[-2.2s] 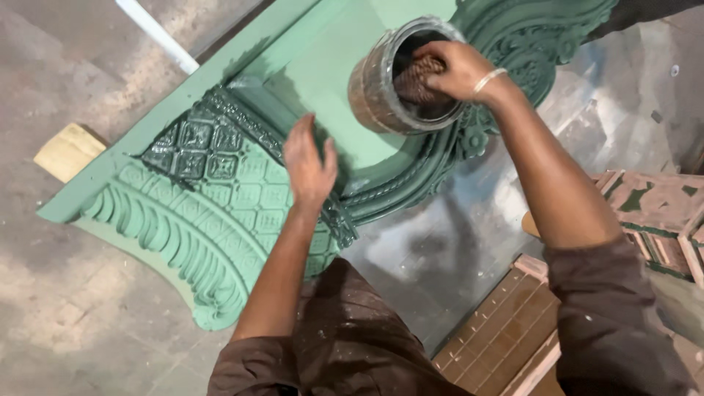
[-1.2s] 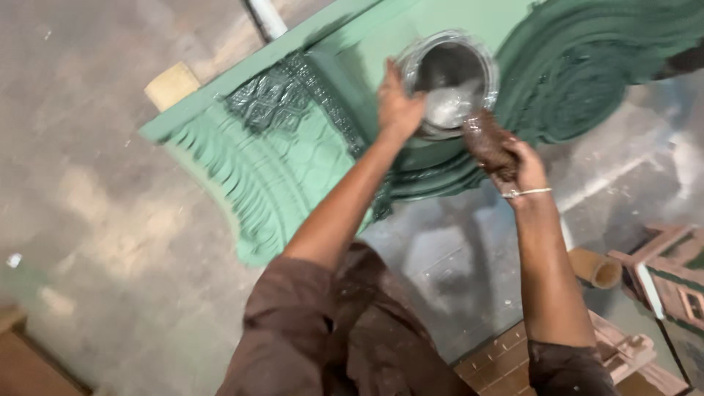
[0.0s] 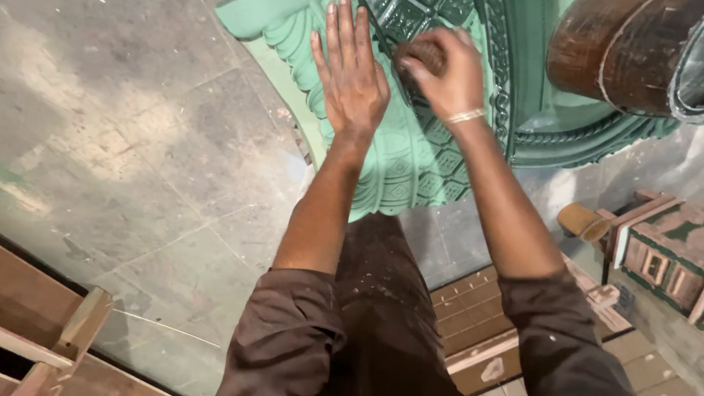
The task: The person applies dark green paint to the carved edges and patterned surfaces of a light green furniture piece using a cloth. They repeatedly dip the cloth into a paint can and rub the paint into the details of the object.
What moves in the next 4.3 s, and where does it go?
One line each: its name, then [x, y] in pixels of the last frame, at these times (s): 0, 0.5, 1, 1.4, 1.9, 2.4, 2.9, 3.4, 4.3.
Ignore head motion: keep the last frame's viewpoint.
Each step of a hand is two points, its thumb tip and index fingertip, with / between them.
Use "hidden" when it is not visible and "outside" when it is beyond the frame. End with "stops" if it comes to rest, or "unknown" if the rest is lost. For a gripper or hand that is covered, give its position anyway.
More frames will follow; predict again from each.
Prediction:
brown striped cloth: [420, 58] [430, 47] [428, 48] [417, 35] [448, 39] [465, 26] [479, 26] [493, 25] outside
left hand: [366, 59]/[358, 7] [369, 56]/[355, 9] [370, 50]/[357, 20] [369, 46]/[356, 15] [368, 42]/[353, 10] [369, 40]/[353, 12] [369, 38]/[352, 4] [370, 38]/[353, 5] [373, 40]/outside
right hand: [417, 68]/[430, 48] [420, 48]/[430, 25] [433, 50]/[441, 38] [421, 37]/[427, 25] [446, 46]/[453, 28] [456, 36]/[458, 30] unknown

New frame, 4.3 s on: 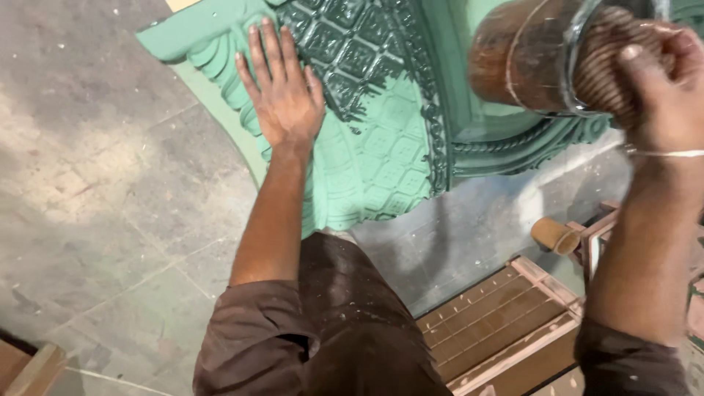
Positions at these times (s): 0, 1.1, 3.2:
brown striped cloth: [614, 64] [633, 119] [393, 133]
left hand: [306, 66]/[280, 23] [305, 63]/[274, 18] [336, 91]/[327, 91]
right hand: [632, 59]/[647, 34] [666, 116]/[643, 97] [387, 138]/[392, 128]

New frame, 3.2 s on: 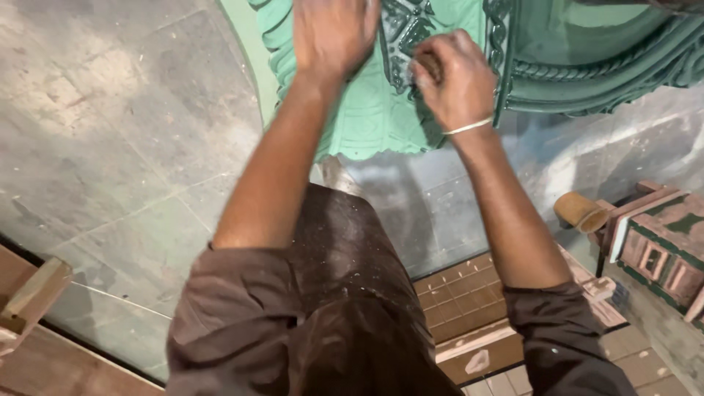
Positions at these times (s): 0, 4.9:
brown striped cloth: [430, 66] [430, 128]
right hand: [422, 71]/[430, 58] [428, 120]/[437, 114]

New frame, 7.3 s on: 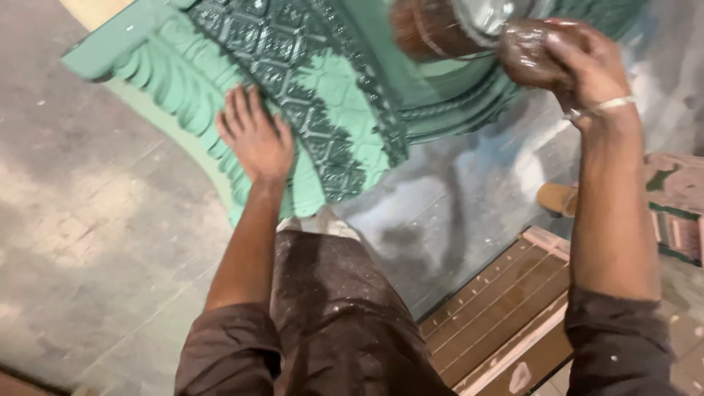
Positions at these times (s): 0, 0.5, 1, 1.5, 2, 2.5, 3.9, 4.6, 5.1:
brown striped cloth: [536, 55] [339, 120] [342, 76] [336, 82] [308, 94] [321, 67] [344, 85] [353, 101] [361, 121]
left hand: [277, 114]/[250, 85] [275, 100]/[250, 67] stops
right hand: [550, 38]/[544, 24] [339, 123]/[344, 105] [331, 86]/[333, 64] [324, 84]/[320, 63] [313, 93]/[311, 75] [317, 83]/[313, 66] [343, 93]/[347, 80] [348, 111]/[348, 99] [352, 127]/[357, 120]

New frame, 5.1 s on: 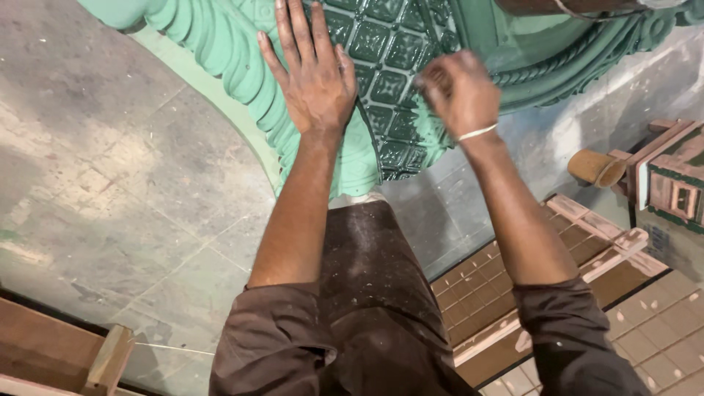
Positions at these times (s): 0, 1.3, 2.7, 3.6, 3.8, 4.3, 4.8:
brown striped cloth: [436, 80] outside outside [421, 96] [412, 119] [430, 114] [447, 114]
left hand: [337, 44]/outside [336, 42]/outside [335, 56]/[301, 14] [349, 71]/[322, 30] [349, 72]/[322, 31] [357, 70]/[331, 32] [359, 70]/[335, 32]
right hand: [423, 87]/[431, 78] outside outside [414, 113]/[411, 89] [416, 114]/[415, 92] [430, 124]/[426, 102] [434, 128]/[439, 111]

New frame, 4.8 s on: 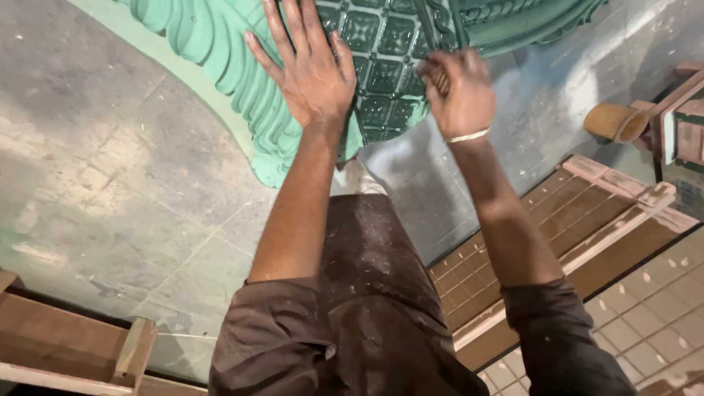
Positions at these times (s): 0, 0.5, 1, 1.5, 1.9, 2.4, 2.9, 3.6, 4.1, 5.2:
brown striped cloth: [437, 77] [433, 111] [439, 113] [432, 124] [426, 128] [464, 105] [455, 95] [451, 61] [424, 19] outside
left hand: [330, 34]/outside [333, 34]/outside [336, 32]/outside [337, 30]/outside [341, 30]/outside [343, 29]/outside [342, 28]/outside [346, 30]/outside [345, 29]/outside [355, 9]/outside
right hand: [423, 95]/[426, 74] [421, 108]/[423, 93] [426, 120]/[432, 105] [419, 124]/[428, 105] [417, 129]/[426, 116] [441, 103]/[445, 88] [445, 97]/[452, 85] [440, 64]/[459, 41] [412, 30]/[431, 5] outside

